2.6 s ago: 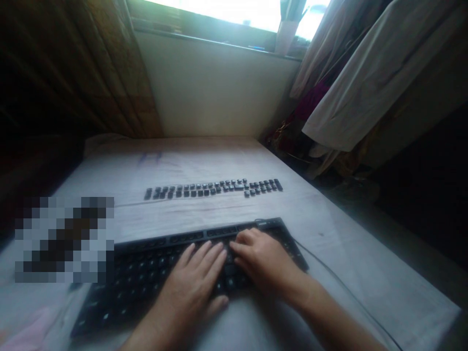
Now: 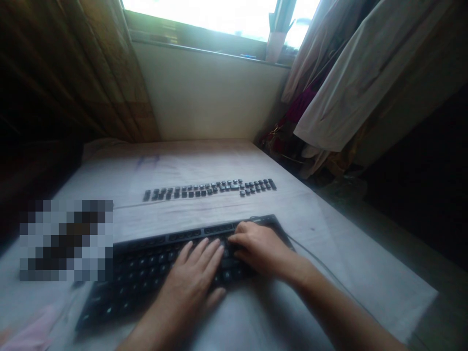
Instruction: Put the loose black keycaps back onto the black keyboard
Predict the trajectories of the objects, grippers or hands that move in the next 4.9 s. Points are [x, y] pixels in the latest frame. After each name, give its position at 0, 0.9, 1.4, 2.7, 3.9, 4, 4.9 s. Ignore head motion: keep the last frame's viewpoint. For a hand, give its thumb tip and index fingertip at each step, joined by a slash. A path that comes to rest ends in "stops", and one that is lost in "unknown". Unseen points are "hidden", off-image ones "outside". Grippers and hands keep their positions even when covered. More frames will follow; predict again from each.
right hand: [238, 252]/[230, 247] [239, 246]/[233, 251] [236, 252]/[229, 245] [245, 239]/[235, 238] [246, 219]/[241, 221] [250, 202]/[245, 203] [243, 193]/[243, 194]

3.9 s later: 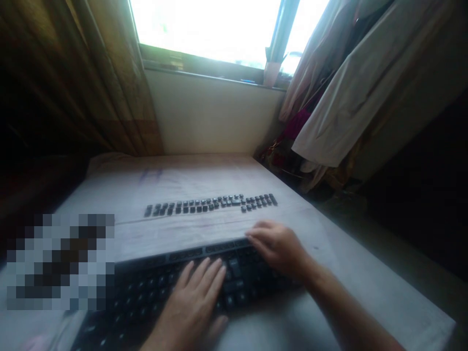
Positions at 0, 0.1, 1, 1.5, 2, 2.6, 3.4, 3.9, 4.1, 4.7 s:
small black keycap: [244, 210] [244, 210] [244, 208] [246, 226] hidden hidden hidden hidden hidden hidden
left hand: [219, 308]/[229, 271] [218, 308]/[228, 271] [215, 305]/[225, 271] [218, 306]/[226, 270] [234, 316]/[236, 278] [251, 303]/[245, 265] [250, 301]/[243, 267] stops
right hand: [249, 238]/[243, 240] [252, 220]/[247, 221] [245, 209]/[244, 210] [248, 228]/[245, 225] [250, 262]/[244, 259] [247, 260]/[249, 264] [247, 260]/[245, 263] [247, 263]/[240, 260] stops

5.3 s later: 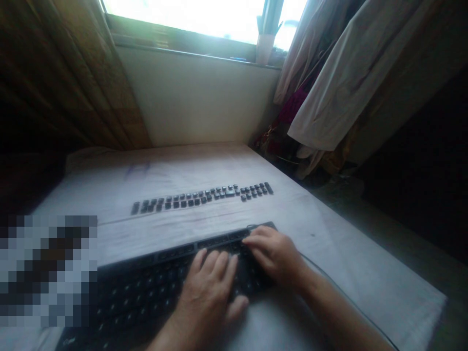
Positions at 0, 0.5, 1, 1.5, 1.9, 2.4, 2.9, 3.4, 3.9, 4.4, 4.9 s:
black keyboard: [178, 287] [178, 287] [178, 287] [178, 287] [178, 287] [178, 287] [178, 287] [178, 287] [178, 287] [178, 287] [180, 277]
small black keycap: [244, 199] [244, 199] [244, 199] [244, 197] [246, 234] hidden hidden hidden hidden hidden hidden
left hand: [244, 291]/[237, 258] [244, 290]/[235, 258] [246, 293]/[234, 261] [241, 293]/[235, 269] [246, 299]/[244, 270] [251, 307]/[247, 264] [257, 298]/[247, 255] [257, 297]/[247, 255] [255, 295]/[247, 255] [256, 294]/[247, 255] [259, 294]/[250, 261]
right hand: [253, 245]/[241, 245] [258, 238]/[247, 238] [255, 202]/[250, 202] [244, 198]/[241, 197] [249, 239]/[244, 235] [251, 253]/[245, 252] [249, 252]/[244, 251] [250, 251]/[243, 250] [248, 243]/[252, 247] [248, 243]/[252, 246] [267, 214]/[265, 221]

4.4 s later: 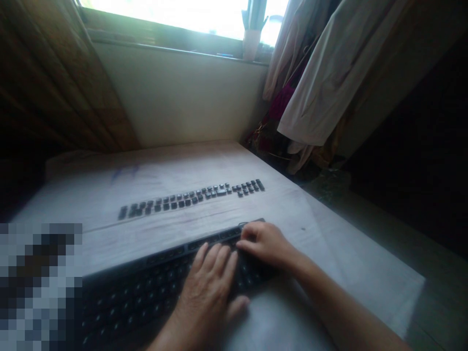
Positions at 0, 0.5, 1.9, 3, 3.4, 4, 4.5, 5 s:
small black keycap: [240, 195] [240, 195] [241, 212] [232, 252] hidden hidden hidden hidden
left hand: [248, 293]/[238, 255] [250, 293]/[241, 261] [234, 295]/[229, 268] [242, 298]/[232, 258] [243, 297]/[233, 258] [240, 294]/[233, 260] stops
right hand: [240, 242]/[243, 245] [257, 212]/[256, 219] [244, 217]/[241, 214] [236, 256]/[229, 253] [234, 246]/[232, 249] [239, 229]/[242, 232] [253, 200]/[249, 201] [245, 194]/[241, 192]

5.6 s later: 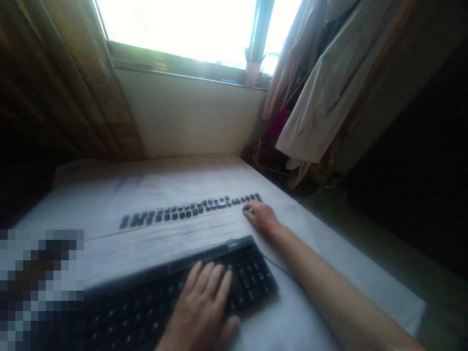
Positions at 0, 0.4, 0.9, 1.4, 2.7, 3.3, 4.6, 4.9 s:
small black keycap: [246, 210] [240, 251] [237, 262] hidden hidden hidden hidden hidden
small black keycap: [251, 204] [251, 204] [251, 204] [251, 204] [251, 204] [251, 204] [247, 256] [246, 260]
left hand: [236, 312]/[232, 275] [238, 313]/[233, 278] [242, 311]/[237, 276] [247, 309]/[240, 270] [245, 308]/[239, 272] [242, 308]/[235, 278] [241, 308]/[239, 276] [248, 313]/[240, 276]
right hand: [246, 211]/[243, 209] [244, 256]/[238, 253] [242, 267]/[236, 263] [244, 261]/[233, 263] [244, 244]/[247, 249] [256, 208]/[251, 206] [250, 261]/[245, 257] [249, 264]/[244, 262]

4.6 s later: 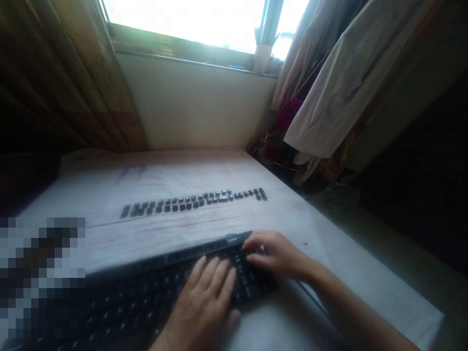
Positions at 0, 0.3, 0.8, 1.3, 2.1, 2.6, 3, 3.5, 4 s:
small black keycap: [260, 198] [260, 198] [260, 198] [260, 198] [260, 198] [259, 197] [258, 199] [254, 205] [254, 238]
left hand: [237, 305]/[237, 273] [244, 310]/[237, 272] [257, 302]/[246, 261] [257, 303]/[246, 261] [256, 299]/[244, 260] [257, 298]/[243, 261] [256, 299]/[242, 261] [256, 300]/[247, 260] [255, 296]/[247, 261]
right hand: [249, 257]/[244, 253] [248, 261]/[243, 258] [248, 259]/[242, 257] [247, 251]/[245, 255] [262, 206]/[256, 205] [261, 203]/[256, 201] [260, 202]/[256, 202] [256, 209]/[253, 206] [257, 245]/[250, 241]

